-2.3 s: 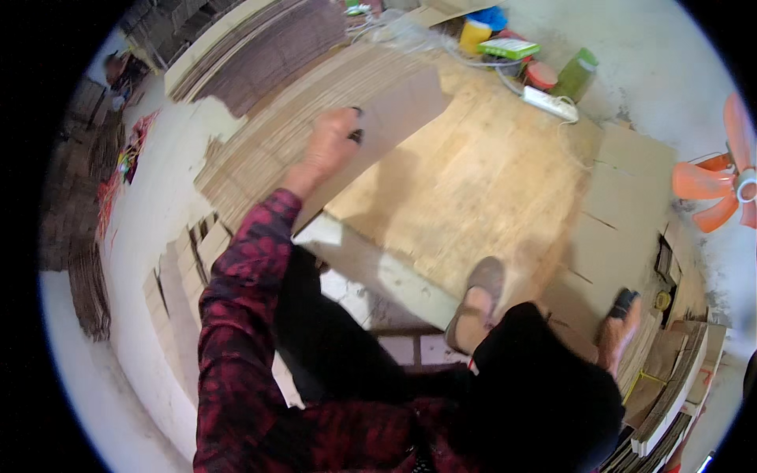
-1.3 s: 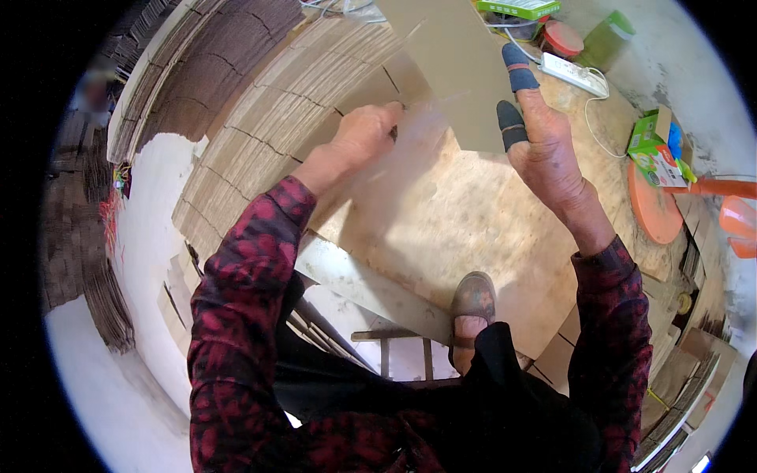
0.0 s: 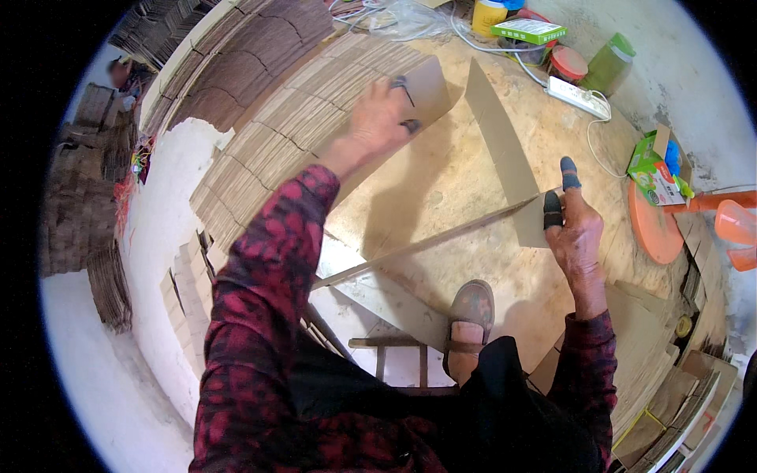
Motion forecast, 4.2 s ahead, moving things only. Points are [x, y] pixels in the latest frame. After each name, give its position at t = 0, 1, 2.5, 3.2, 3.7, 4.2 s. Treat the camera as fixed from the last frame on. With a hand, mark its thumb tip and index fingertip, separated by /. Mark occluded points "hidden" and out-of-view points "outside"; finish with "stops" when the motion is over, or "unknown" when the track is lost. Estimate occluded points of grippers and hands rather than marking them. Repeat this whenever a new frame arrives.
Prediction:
short slotted cardboard strip: [506, 154] [508, 151] [509, 171] [515, 185] [508, 189] [582, 176]
long slotted cardboard strip: [426, 242] [430, 254] [436, 278] [472, 292] [442, 296] [500, 250]
long slotted cardboard strip: [361, 160] [405, 209] [426, 239] [455, 249] [421, 271] [470, 186]
long slotted cardboard strip: hidden [343, 156] [368, 174] [392, 185] [378, 192] [444, 137]
left hand: [410, 114]/[400, 87] [440, 181]/[449, 170] [380, 160]/[385, 150] [443, 150]/[451, 144] [441, 241]/[462, 231] [386, 308]/[381, 272]
right hand: [554, 201]/[564, 166] [551, 197]/[547, 142] [532, 207]/[530, 152] [545, 231]/[538, 179] [540, 209]/[529, 184] [622, 244]/[621, 230]

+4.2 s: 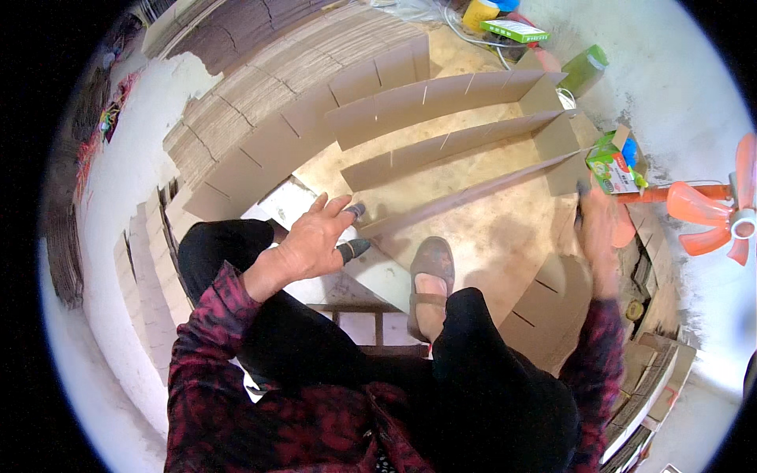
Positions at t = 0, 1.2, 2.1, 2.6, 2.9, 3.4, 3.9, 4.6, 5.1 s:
short slotted cardboard strip: [551, 130] [551, 130] [551, 130] [551, 130] [551, 130] [551, 130] [553, 133] [584, 185] [554, 182]
long slotted cardboard strip: [473, 196] [445, 222] [535, 184] [534, 186] [498, 194] [498, 194] [493, 198] [503, 224] [472, 237]
long slotted cardboard strip: [450, 145] [450, 145] [450, 145] [450, 145] [450, 145] [450, 145] [463, 159] [471, 156] [440, 179]
long slotted cardboard strip: [432, 98] [432, 98] [432, 98] [432, 98] [456, 94] [452, 105] [440, 110] [437, 115] [412, 134]
short slotted cardboard strip: [546, 302] [513, 170] [437, 148] [423, 156] [419, 158] [412, 160] [407, 175] [386, 209] [359, 222]
short slotted cardboard strip: hidden hidden hidden hidden hidden hidden hidden [568, 314] [639, 276]
left hand: [359, 245]/[356, 210] [404, 224]/[401, 218] [411, 224]/[412, 215] [415, 232]/[422, 215] [355, 122]/[350, 97] [353, 130]/[360, 124] [349, 124]/[352, 108] [404, 243]/[407, 238] [387, 260]/[392, 251]
right hand: [582, 213]/[582, 200] [556, 196]/[568, 161] [475, 186]/[486, 131] [461, 185]/[457, 134] [460, 212]/[451, 159] [452, 214]/[442, 192] [468, 211]/[454, 180] [562, 362]/[583, 350] [624, 332]/[621, 330]

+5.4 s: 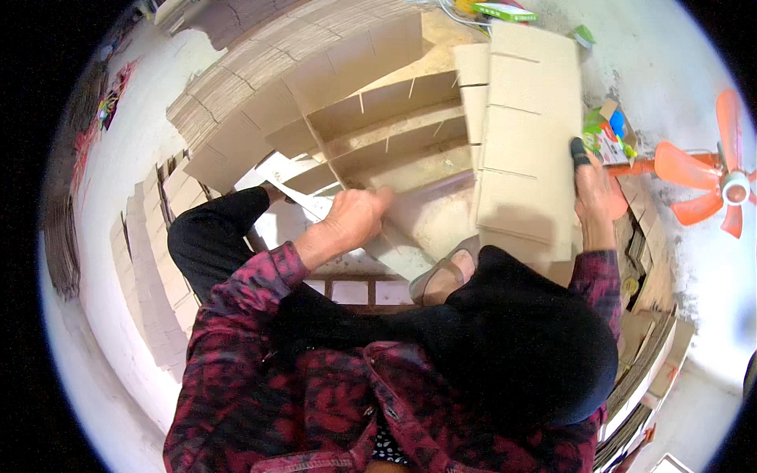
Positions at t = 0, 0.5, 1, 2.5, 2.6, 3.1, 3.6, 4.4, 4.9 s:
long slotted cardboard strip: [432, 192] [422, 204] [417, 202] [397, 212] [412, 204] [442, 193] [444, 194] [448, 188] [451, 186]
long slotted cardboard strip: [396, 144] [384, 157] [367, 170] [361, 167] [371, 163] [408, 144] [404, 148] [370, 164] [373, 163]
long slotted cardboard strip: [367, 109] [345, 127] [326, 139] [331, 131] [339, 129] [375, 107] [374, 110] [334, 126] [337, 125]
short slotted cardboard strip: [330, 166] [328, 178] [326, 176] [314, 178] [320, 175] [319, 171] [326, 175] [317, 173] [319, 172]
short slotted cardboard strip: [532, 136] [479, 124] [432, 127] [381, 162] [387, 164] [372, 149] [379, 155] [367, 147] [368, 143]
short slotted cardboard strip: hidden hidden [497, 125] [497, 125] [497, 125] [526, 114] [539, 99] [424, 101] [418, 109]
short slotted cardboard strip: [472, 101] hidden hidden [497, 85] stops
left hand: [369, 213]/[373, 203] [377, 217]/[380, 208] [387, 219]/[390, 207] [355, 230]/[360, 217] [371, 220]/[378, 205] [472, 165]/[477, 154] [411, 205]/[417, 194] [429, 202]/[431, 191] [431, 202]/[431, 190]
right hand: [579, 141]/[566, 142] [534, 121]/[534, 97] [463, 115]/[454, 78] [481, 157]/[480, 129] [527, 165]/[539, 144] [546, 139]/[553, 131] [581, 125]/[582, 110] [502, 137]/[488, 112] [493, 156]/[483, 142]

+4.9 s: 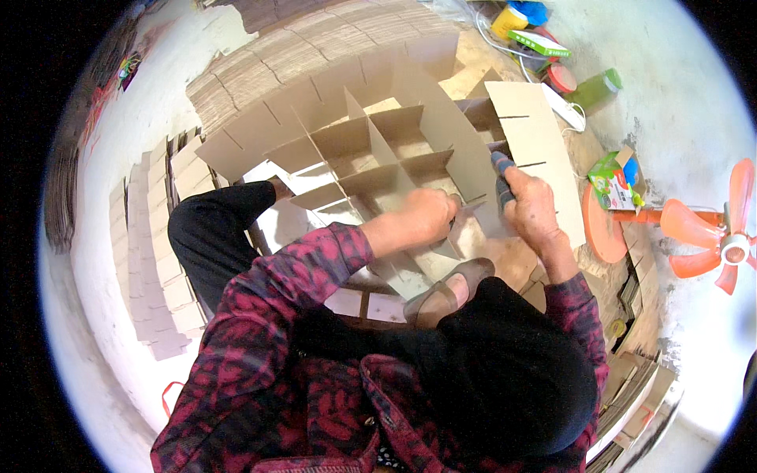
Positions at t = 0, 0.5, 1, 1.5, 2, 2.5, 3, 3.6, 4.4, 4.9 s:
short slotted cardboard strip: hidden hidden hidden hidden hidden hidden hidden [505, 135] [522, 177] hidden
long slotted cardboard strip: [464, 213] [460, 214] [450, 222] [430, 220] [411, 228] [461, 210] [475, 214] [420, 223] [451, 229] [476, 234]
long slotted cardboard strip: [390, 177] [387, 174] [387, 179] [398, 169] [387, 178] [381, 179] [396, 181] [398, 182] [429, 185] hidden
long slotted cardboard strip: [361, 132] [358, 134] [361, 135] [382, 121] [367, 128] [362, 133] [375, 135] [371, 134] [410, 132] hidden
short slotted cardboard strip: [335, 177] [332, 176] [329, 182] [317, 185] [299, 199] [291, 199] [304, 195] [306, 200] [367, 209] hidden
short slotted cardboard strip: [388, 156] [392, 163] [388, 168] [371, 165] [351, 179] [345, 181] [358, 178] [362, 184] [421, 189] hidden
short slotted cardboard strip: [455, 142] [472, 169] [454, 158] [434, 162] [413, 167] [412, 170] [429, 171] [424, 159] [481, 185] hidden
short slotted cardboard strip: [538, 148] [538, 148] [538, 148] [538, 148] [544, 178] [565, 189] [566, 193] [494, 162] [516, 190] hidden
left hand: [441, 226]/[443, 213] [437, 222]/[439, 209] [428, 228]/[432, 218] [400, 232]/[407, 219] [378, 245]/[386, 230] [438, 215]/[443, 205] [456, 222]/[458, 213] [463, 226]/[460, 218] [329, 279]/[366, 248] [385, 214]/[401, 209]
right hand: [511, 193]/[505, 177] [511, 203]/[496, 174] [484, 218]/[483, 210] [530, 188]/[535, 163] [573, 197]/[579, 189] [581, 187]/[589, 170] [562, 173]/[564, 143] [509, 189]/[501, 175] [441, 157]/[441, 145] [519, 352]/[539, 347]

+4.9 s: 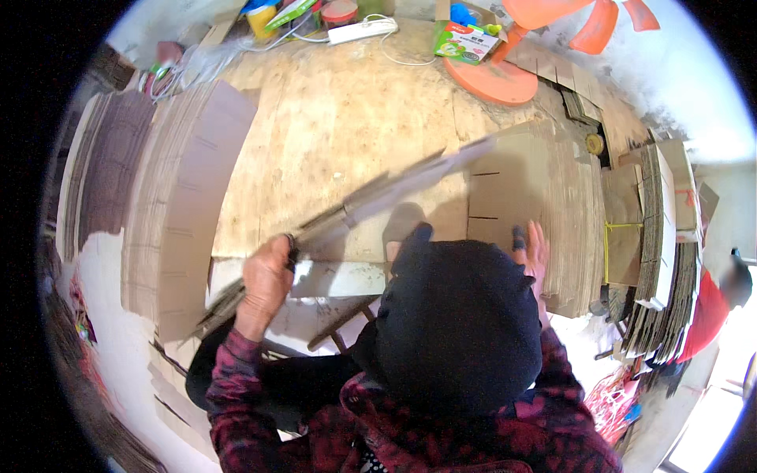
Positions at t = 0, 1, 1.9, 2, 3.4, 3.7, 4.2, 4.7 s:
short slotted cardboard strip: [503, 195] [602, 136] [254, 58] [227, 77] [295, 78] [290, 93] [287, 93] [297, 85]
long slotted cardboard strip: [201, 195] [201, 195] [218, 176] [228, 192] [290, 198] [282, 199] [276, 209] [296, 199]
long slotted cardboard strip: hidden hidden hidden hidden [189, 188] [200, 171] [218, 182] [256, 172]
left hand: [283, 263]/[286, 251] [167, 376]/[156, 372] [190, 167]/[185, 159] [215, 158]/[211, 153] [318, 139]/[315, 128] [228, 131]/[211, 113] [226, 161]/[225, 155] [275, 141]/[277, 128]
right hand: [505, 257]/[517, 238] [534, 214]/[531, 207] [293, 74]/[292, 26] [277, 88]/[254, 44] [354, 118]/[337, 85] [356, 106]/[336, 78] [328, 103]/[308, 76] [350, 100]/[315, 70]

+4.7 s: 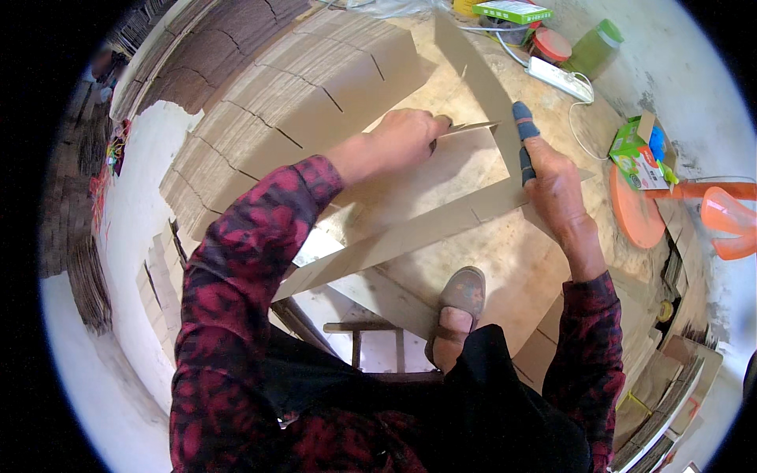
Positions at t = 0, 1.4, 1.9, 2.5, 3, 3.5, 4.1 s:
short slotted cardboard strip: [499, 118] [501, 162] [485, 152] [456, 167] [585, 187] stops
long slotted cardboard strip: [420, 232] [416, 261] [433, 261] [408, 273] [476, 223] [480, 238] [436, 267]
long slotted cardboard strip: [390, 171] [395, 201] [412, 228] [402, 235] [457, 166] stops
long slotted cardboard strip: [313, 124] [338, 114] [339, 173] [313, 184] [277, 328] stops
short slotted cardboard strip: hidden hidden hidden hidden [570, 335] [552, 303] [489, 211]
left hand: [425, 144]/[434, 131] [315, 95]/[324, 86] [385, 132]/[394, 127] [420, 145]/[433, 132] [361, 293]/[352, 250] [383, 264]/[378, 262] [397, 260]/[396, 255]
right hand: [534, 170]/[524, 113] [526, 179]/[529, 126] [531, 188]/[526, 125] [500, 187]/[486, 143] [615, 195]/[615, 171] [583, 379]/[603, 367] [552, 224]/[562, 179]

